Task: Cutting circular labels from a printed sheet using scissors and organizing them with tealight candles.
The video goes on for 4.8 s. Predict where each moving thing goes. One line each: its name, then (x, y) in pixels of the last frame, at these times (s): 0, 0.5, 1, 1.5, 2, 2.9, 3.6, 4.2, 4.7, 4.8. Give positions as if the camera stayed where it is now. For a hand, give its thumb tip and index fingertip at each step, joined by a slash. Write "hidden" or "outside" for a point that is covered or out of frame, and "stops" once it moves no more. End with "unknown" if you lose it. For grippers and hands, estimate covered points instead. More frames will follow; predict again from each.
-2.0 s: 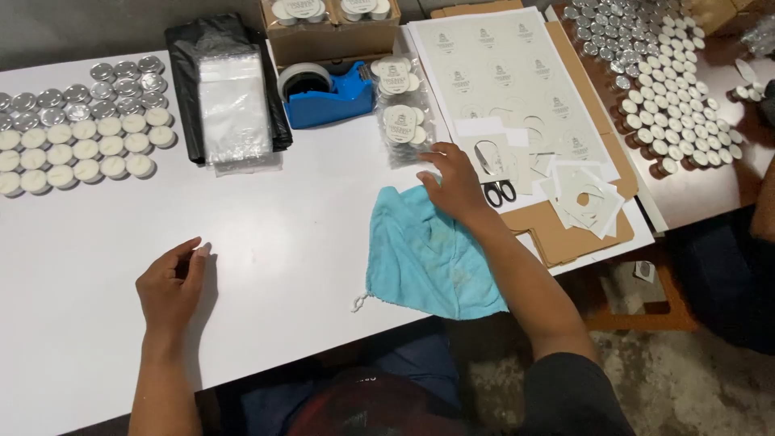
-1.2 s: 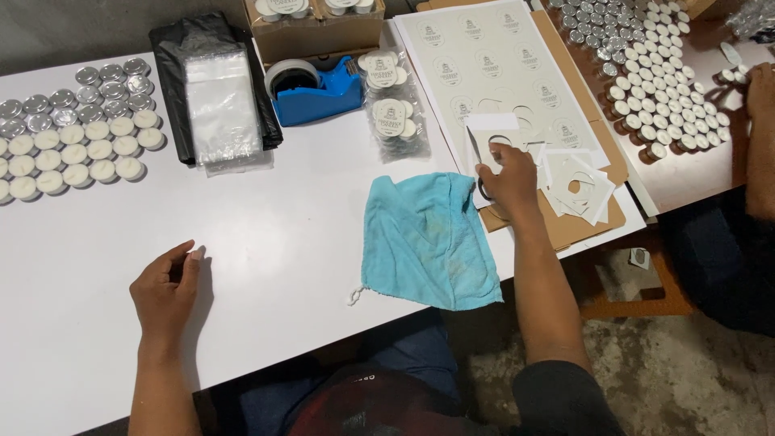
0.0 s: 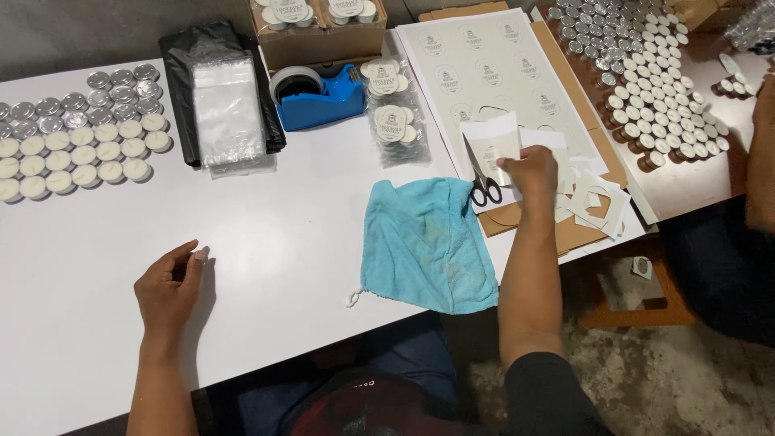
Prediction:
black-handled scissors: (480, 177) (480, 177) (480, 177) (481, 179) (483, 181) (324, 223) (308, 280) (309, 272) stops
printed label card: (494, 148) (467, 148) (319, 248) (291, 224) (241, 210) (247, 224) (246, 209) (276, 215) stops
left hand: (201, 254)/(197, 246) (203, 245)/(203, 237) (285, 245)/(285, 225) (265, 243)/(252, 211) (237, 234)/(232, 226) (247, 242)/(237, 228) (235, 234)/(185, 208) (263, 239)/(233, 212) stops
right hand: (498, 162)/(511, 167) (494, 143)/(491, 138) (339, 231)/(333, 219) (482, 197)/(494, 186) (482, 198)/(498, 184) (337, 247)/(340, 222) (325, 297)/(325, 279) (321, 293)/(324, 272) stops

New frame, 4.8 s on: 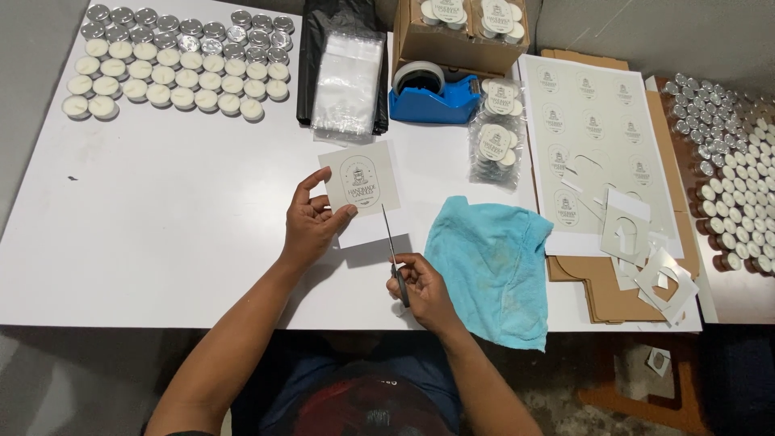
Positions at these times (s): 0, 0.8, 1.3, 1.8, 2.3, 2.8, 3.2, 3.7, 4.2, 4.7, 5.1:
black-handled scissors: (395, 258) (401, 260) (412, 256) (420, 256) (421, 257) (426, 257) (426, 257) (421, 255) (429, 256) (423, 253) (421, 253)
printed label card: (363, 193) (375, 203) (383, 209) (390, 216) (392, 219) (396, 227) stops
left hand: (348, 213)/(325, 176) (359, 223)/(340, 181) (368, 231)/(350, 188) (380, 238)/(362, 190) (380, 242)/(363, 194) (379, 249)/(365, 202) stops
right hand: (386, 282)/(390, 261) (392, 287)/(405, 241) (401, 285)/(412, 246) (403, 283)/(409, 248) (404, 284)/(410, 255) (410, 282)/(415, 254) (410, 283)/(415, 253) (406, 283)/(412, 255) (414, 283)/(417, 252) (408, 281)/(415, 254) (407, 282)/(413, 255)

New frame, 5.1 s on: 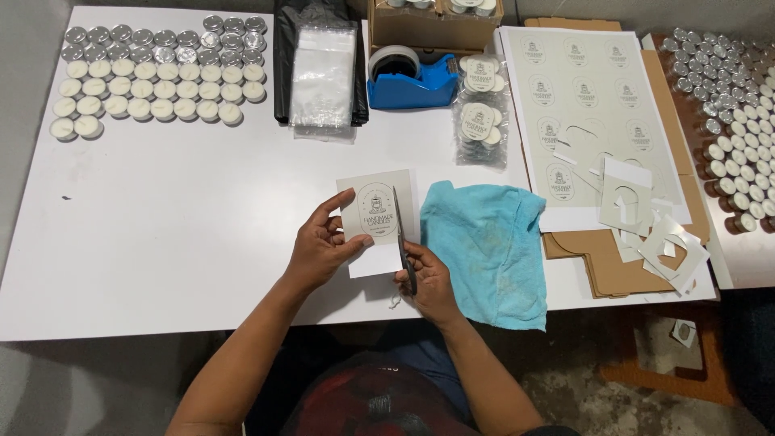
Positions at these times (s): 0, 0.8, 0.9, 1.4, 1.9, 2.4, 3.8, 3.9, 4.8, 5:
black-handled scissors: (402, 241) (410, 240) (410, 240) (410, 240) (413, 241) (414, 242) (412, 244) (413, 243) (421, 236) (422, 237)
left hand: (362, 244)/(346, 199) (368, 256)/(359, 207) (366, 254)/(356, 207) (360, 252)/(355, 205) (366, 248)/(363, 196) (364, 250)/(365, 197) (352, 245)/(363, 193) (352, 243)/(351, 184) (372, 238)/(350, 208) (372, 239)/(349, 206)
right hand: (394, 271)/(400, 243) (400, 266)/(406, 237) (401, 268)/(406, 241) (402, 270)/(408, 240) (407, 270)/(411, 237) (408, 273)/(412, 238) (414, 277)/(415, 246) (415, 275)/(416, 244) (418, 265)/(419, 234) (418, 265)/(419, 233)

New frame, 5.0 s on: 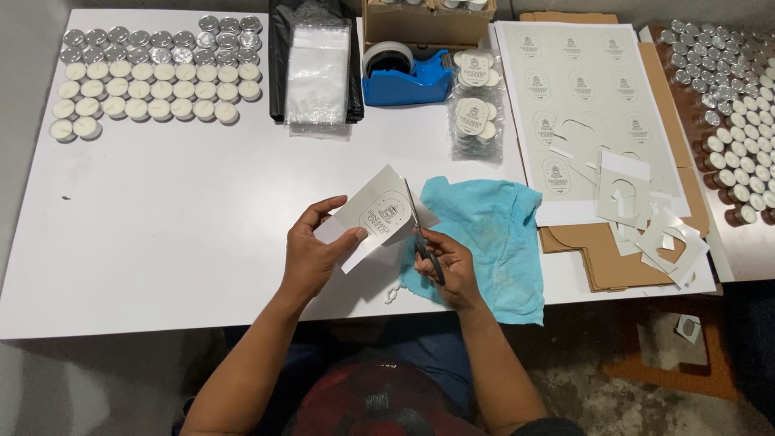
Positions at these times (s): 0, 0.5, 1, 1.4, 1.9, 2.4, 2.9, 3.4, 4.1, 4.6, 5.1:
black-handled scissors: (419, 231) (420, 233) (421, 237) (419, 236) (418, 238) (415, 238) (402, 236) stops
printed label card: (375, 219) (375, 221) (371, 221) (373, 222) (366, 223) (359, 220) (350, 204) (353, 206) stops
left hand: (368, 233)/(346, 201) (363, 233)/(342, 201) (361, 234)/(340, 197) (362, 237)/(345, 198) (356, 241)/(340, 193) (343, 230)/(321, 176) (371, 223)/(369, 225) (372, 227)/(372, 235) (367, 230)/(364, 234) (369, 235)/(365, 234) (363, 238)/(359, 232)
right hand: (415, 259)/(416, 228) (418, 262)/(419, 231) (421, 269)/(422, 237) (419, 267)/(420, 234) (417, 270)/(418, 238) (416, 270)/(417, 237) (397, 267)/(401, 236) (395, 266)/(399, 232) (405, 271)/(407, 239) stops

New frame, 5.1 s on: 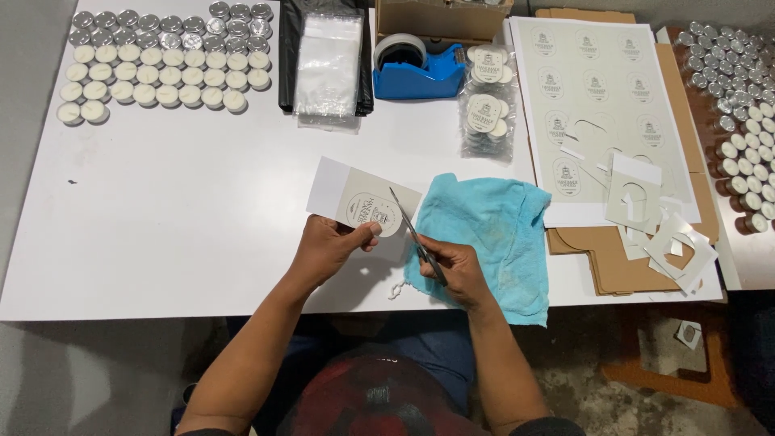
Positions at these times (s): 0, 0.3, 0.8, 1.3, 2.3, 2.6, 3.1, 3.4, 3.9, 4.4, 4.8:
black-handled scissors: (414, 235) (416, 238) (417, 238) (416, 239) (398, 236) stops
printed label card: (364, 200) (368, 203) (369, 204) (366, 204) (366, 183) (370, 186) (370, 188) (368, 189) (369, 190) (375, 197) (382, 204)
left hand: (371, 231)/(366, 225) (372, 236)/(368, 228) (373, 235)/(370, 227) (369, 236)/(366, 226) (362, 193)/(364, 201) (367, 196)/(369, 199) (367, 198)/(366, 195) (366, 198)/(366, 197) (367, 199)/(366, 199) (374, 206)/(375, 211) (380, 214)/(380, 216)
right hand: (417, 268)/(418, 235) (419, 269)/(417, 236) (421, 270)/(417, 239) (421, 271)/(415, 240) (395, 264)/(398, 233) (399, 261)/(396, 238) (396, 263)/(397, 241) (394, 264)/(397, 241) (392, 266)/(396, 241) (394, 264)/(399, 241) (400, 261)/(403, 233)

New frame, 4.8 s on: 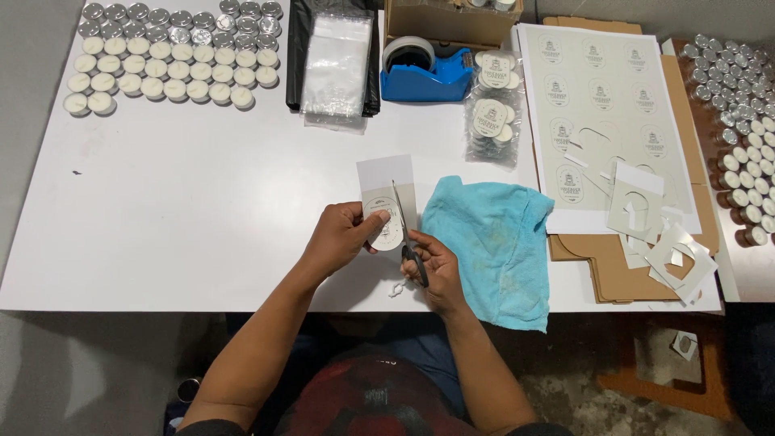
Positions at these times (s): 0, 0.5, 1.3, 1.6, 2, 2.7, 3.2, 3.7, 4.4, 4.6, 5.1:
left hand: (385, 215)/(386, 217) (385, 218)/(384, 219) (382, 222)/(382, 220) (379, 223)/(378, 220) (378, 224)/(377, 221) (370, 205)/(371, 212) (376, 211)/(377, 221) (375, 211)/(375, 220) (382, 213)/(380, 217) stops

